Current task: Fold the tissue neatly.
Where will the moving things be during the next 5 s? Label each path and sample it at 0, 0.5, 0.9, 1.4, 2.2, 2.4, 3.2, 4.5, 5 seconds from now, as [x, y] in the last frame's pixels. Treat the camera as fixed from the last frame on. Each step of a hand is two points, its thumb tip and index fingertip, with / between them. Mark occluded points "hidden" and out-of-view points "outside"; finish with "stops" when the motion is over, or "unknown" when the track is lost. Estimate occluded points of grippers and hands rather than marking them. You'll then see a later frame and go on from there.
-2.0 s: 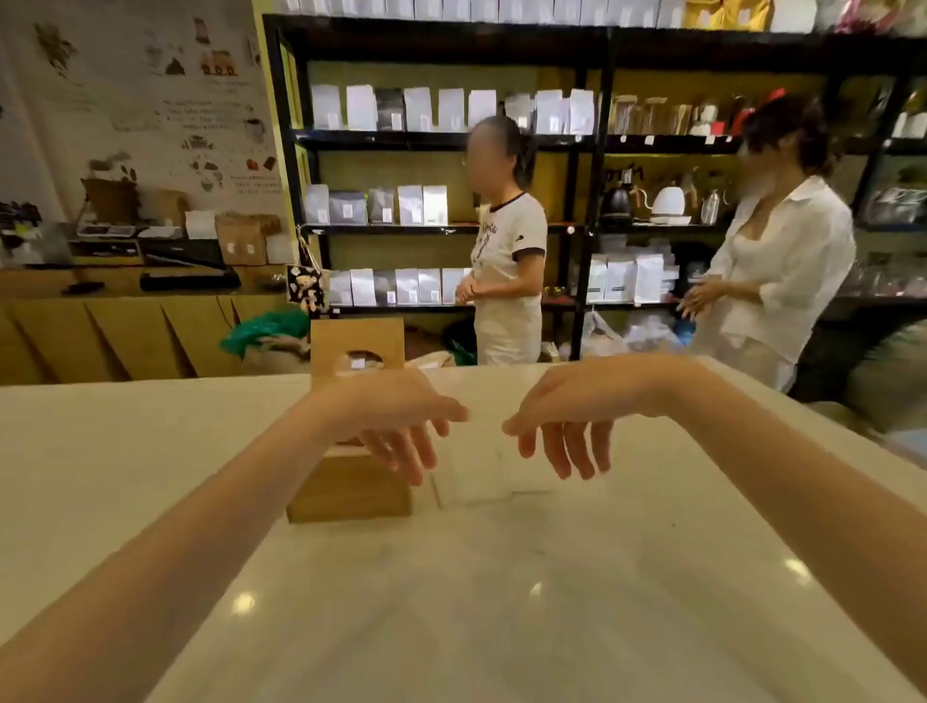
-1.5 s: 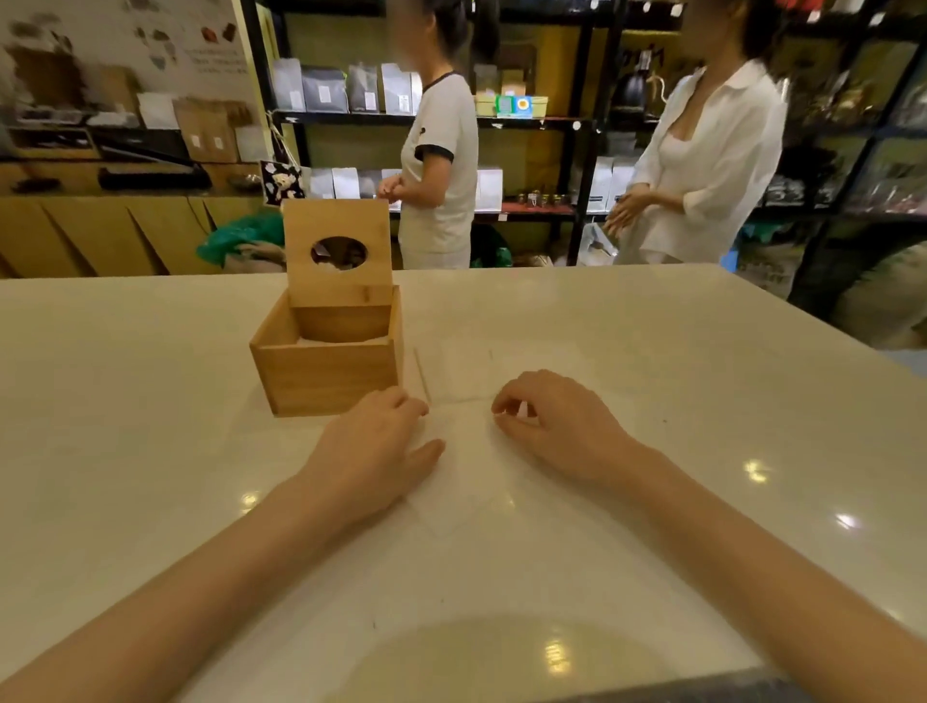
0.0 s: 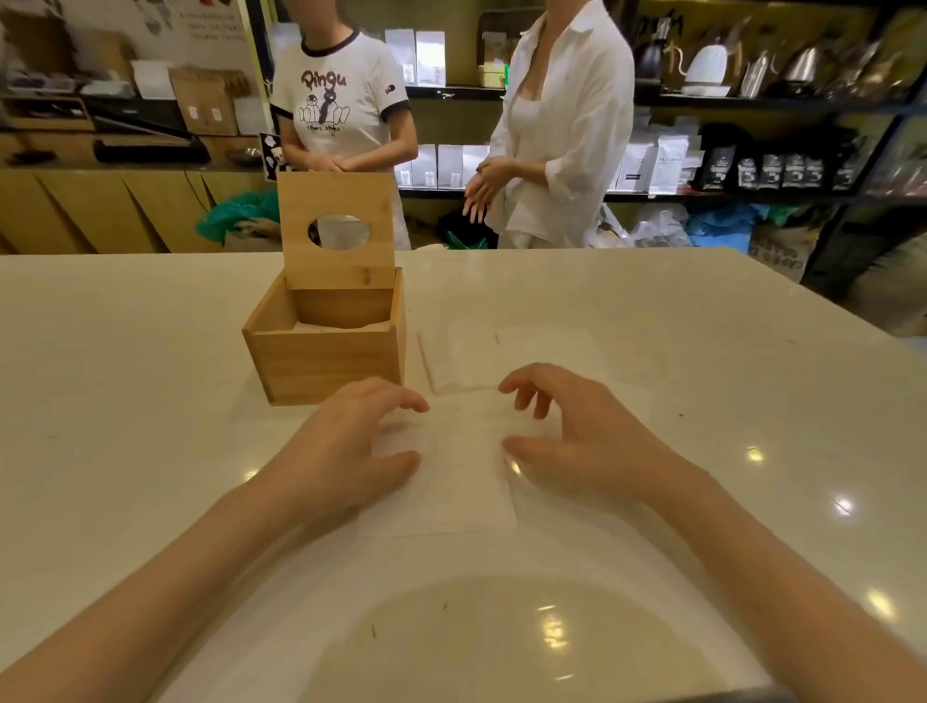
white tissue: hidden [601, 423] [606, 431] [582, 371] [450, 451] [439, 465] [442, 491] [442, 502] [442, 502]
white tissue: [462, 361] [462, 361] [462, 361] [462, 361] [462, 361] [462, 361] [462, 361] [466, 349] [450, 325]
left hand: [427, 447]/[439, 401] [615, 447]/[607, 386] [630, 449]/[620, 426] [575, 376]/[598, 364] [400, 431]/[413, 432] [394, 437]/[403, 437] [396, 464]/[406, 449] [433, 361]/[452, 344] [410, 292]/[402, 246]
right hand: [505, 438]/[494, 391] [631, 379]/[626, 369] [628, 392]/[628, 393] [621, 349]/[611, 348] [504, 413]/[482, 411] [487, 427]/[485, 429] [482, 442]/[471, 442] [436, 307]/[434, 305] [480, 282]/[478, 259]

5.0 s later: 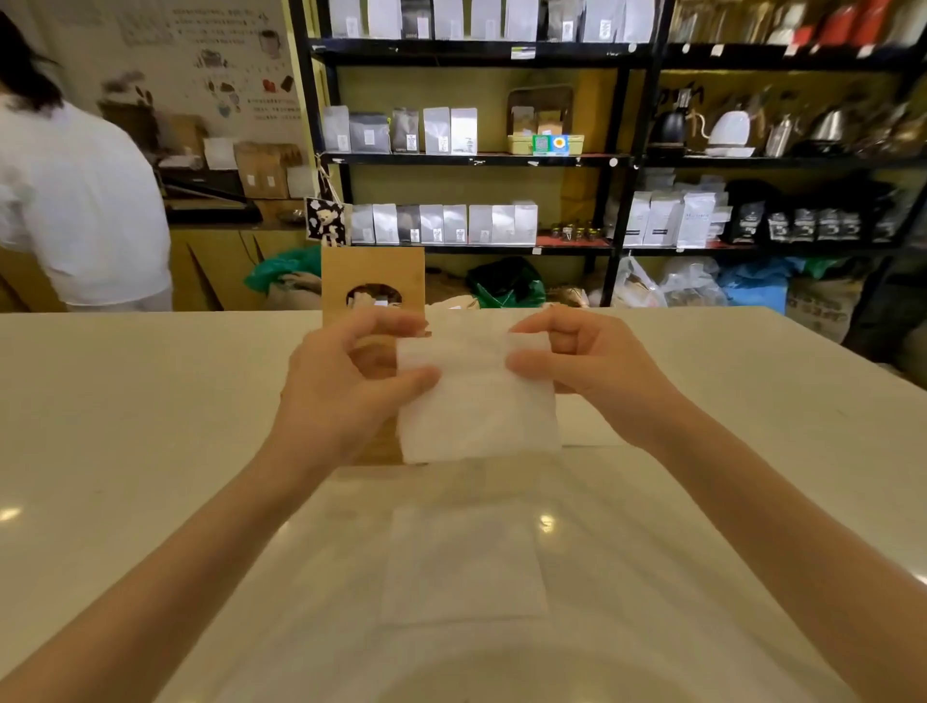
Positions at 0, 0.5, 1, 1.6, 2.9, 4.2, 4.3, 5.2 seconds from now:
white tissue: [477, 396] [479, 522] [461, 557] [467, 563] [467, 596] [467, 596] [467, 596] hidden
white tissue: [587, 423] [587, 423] [587, 423] [587, 423] [574, 425] [466, 538] [464, 548] [461, 568]
left hand: [439, 367]/[433, 324] [440, 514]/[456, 515] [423, 562]/[422, 507] [448, 553]/[445, 522] [545, 405]/[539, 392] [415, 526]/[422, 490] [415, 533]/[422, 493] [422, 527]/[435, 466]
right hand: [507, 356]/[505, 336] [533, 481]/[531, 481] [511, 508]/[511, 509] [514, 530]/[505, 526] [602, 408]/[597, 406] [495, 513]/[497, 471] [494, 513]/[494, 473] [493, 522]/[477, 471]

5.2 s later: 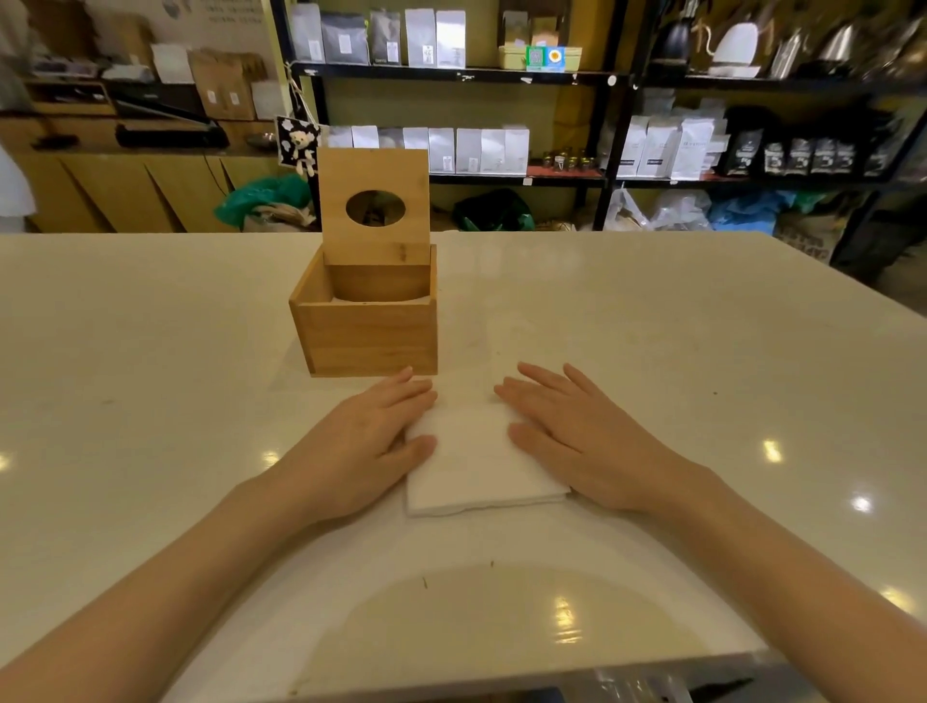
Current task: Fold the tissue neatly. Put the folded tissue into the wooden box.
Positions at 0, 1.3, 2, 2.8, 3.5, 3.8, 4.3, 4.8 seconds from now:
white tissue: [478, 459] [411, 384] [383, 300] [377, 310] [374, 303] [381, 305] [367, 290] [367, 290]
left hand: [440, 425]/[447, 373] [370, 363]/[365, 354] [347, 280]/[341, 283] [347, 260]/[331, 272] [366, 264]/[337, 313] [366, 279]/[344, 311] [365, 340]/[338, 234] [383, 483]/[356, 374]
right hand: [508, 419]/[488, 377] [446, 353]/[442, 348] [403, 269]/[403, 272] [399, 278]/[410, 281] [380, 243]/[407, 316] [388, 272]/[406, 308] [397, 329]/[417, 240] [466, 455]/[494, 342]

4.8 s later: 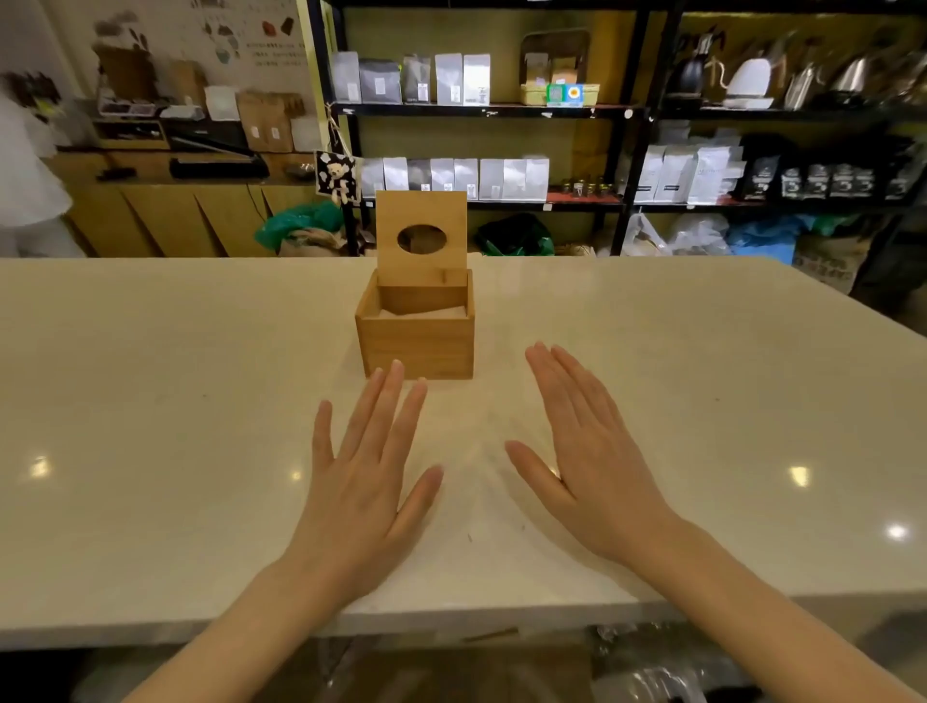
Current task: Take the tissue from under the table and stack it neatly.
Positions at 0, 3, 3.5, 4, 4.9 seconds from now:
stack of white tissues: hidden hidden outside [410, 688] [416, 453]
stack of white tissues: hidden hidden outside [667, 685] [562, 453]

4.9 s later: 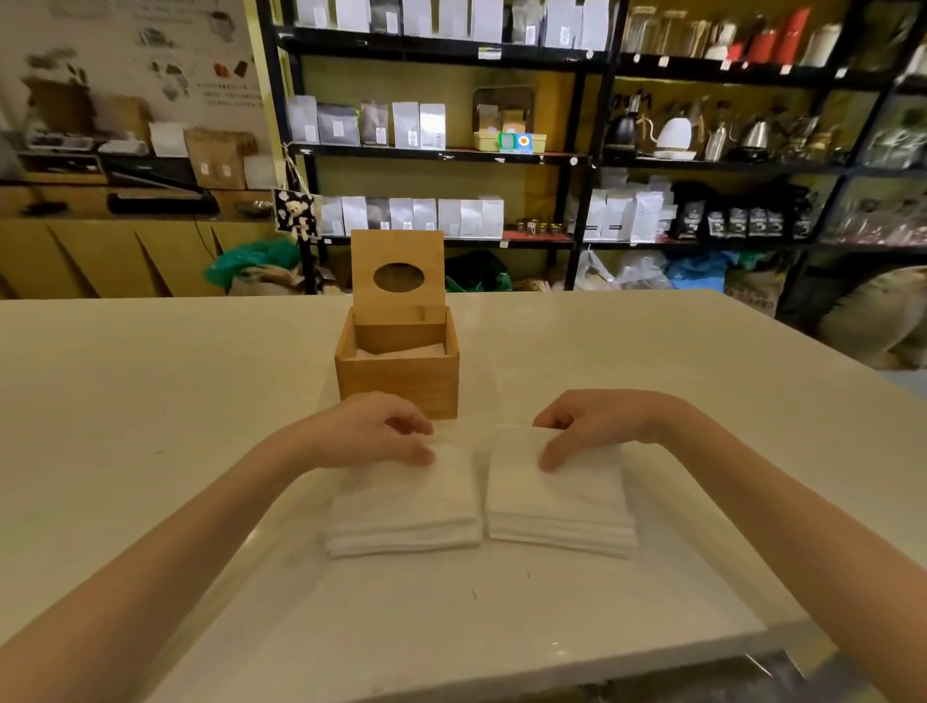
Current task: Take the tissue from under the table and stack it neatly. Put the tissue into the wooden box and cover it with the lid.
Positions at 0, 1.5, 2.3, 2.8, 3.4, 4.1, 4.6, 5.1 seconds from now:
stack of white tissues: [406, 500] [397, 541] [383, 555] [391, 560] [402, 425] [401, 352] hidden hidden
stack of white tissues: [558, 490] [402, 462] [390, 482] [394, 491] [398, 368] [401, 311] [402, 343] [399, 350]
left hand: [438, 452]/[441, 430] [371, 460]/[359, 485] [380, 476]/[384, 435] [370, 505]/[385, 462] [374, 371]/[378, 357] [373, 298]/[369, 309] [380, 327]/[366, 335] [381, 346]/[367, 352]
right hand: [534, 466]/[533, 467] [443, 441]/[436, 437] [425, 497]/[437, 465] [424, 512]/[425, 469] [435, 366]/[437, 325] [434, 300]/[439, 307] [423, 320]/[430, 320] [424, 329]/[431, 338]

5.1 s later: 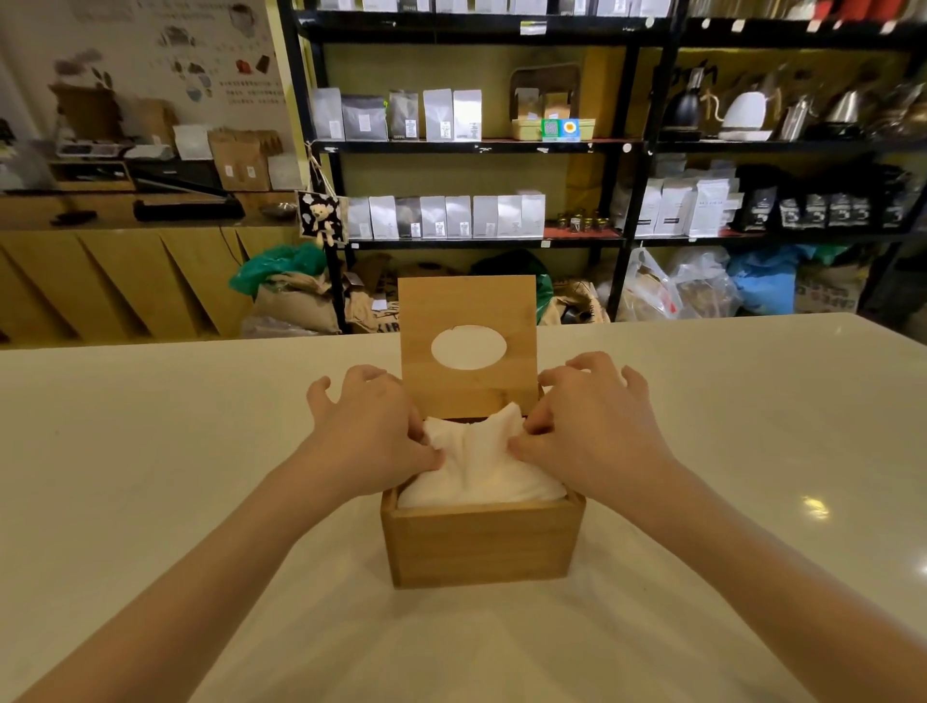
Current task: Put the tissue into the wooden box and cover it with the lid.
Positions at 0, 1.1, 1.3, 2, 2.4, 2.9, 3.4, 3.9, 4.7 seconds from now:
stack of white tissues: [475, 464] [497, 494] [488, 494] [496, 497] [493, 498] [488, 498] [491, 496] stops
wooden lid with oval hole: [468, 346] [468, 346] [468, 346] [468, 346] [468, 346] [468, 346] [468, 346] [468, 346] [491, 378]
left hand: [443, 446]/[422, 453] [469, 511]/[460, 441] [471, 517]/[458, 439] [470, 508]/[450, 451] [473, 508]/[448, 459] [478, 514]/[464, 453] [473, 532]/[459, 465] [463, 381]/[447, 285] [457, 408]/[432, 301]
right hand: [509, 425]/[516, 432] [518, 459]/[507, 423] [495, 479]/[480, 415] [524, 466]/[520, 435] [529, 474]/[518, 454] [507, 493]/[477, 451] [522, 519]/[495, 476] [531, 370]/[535, 261] [524, 394]/[544, 292]

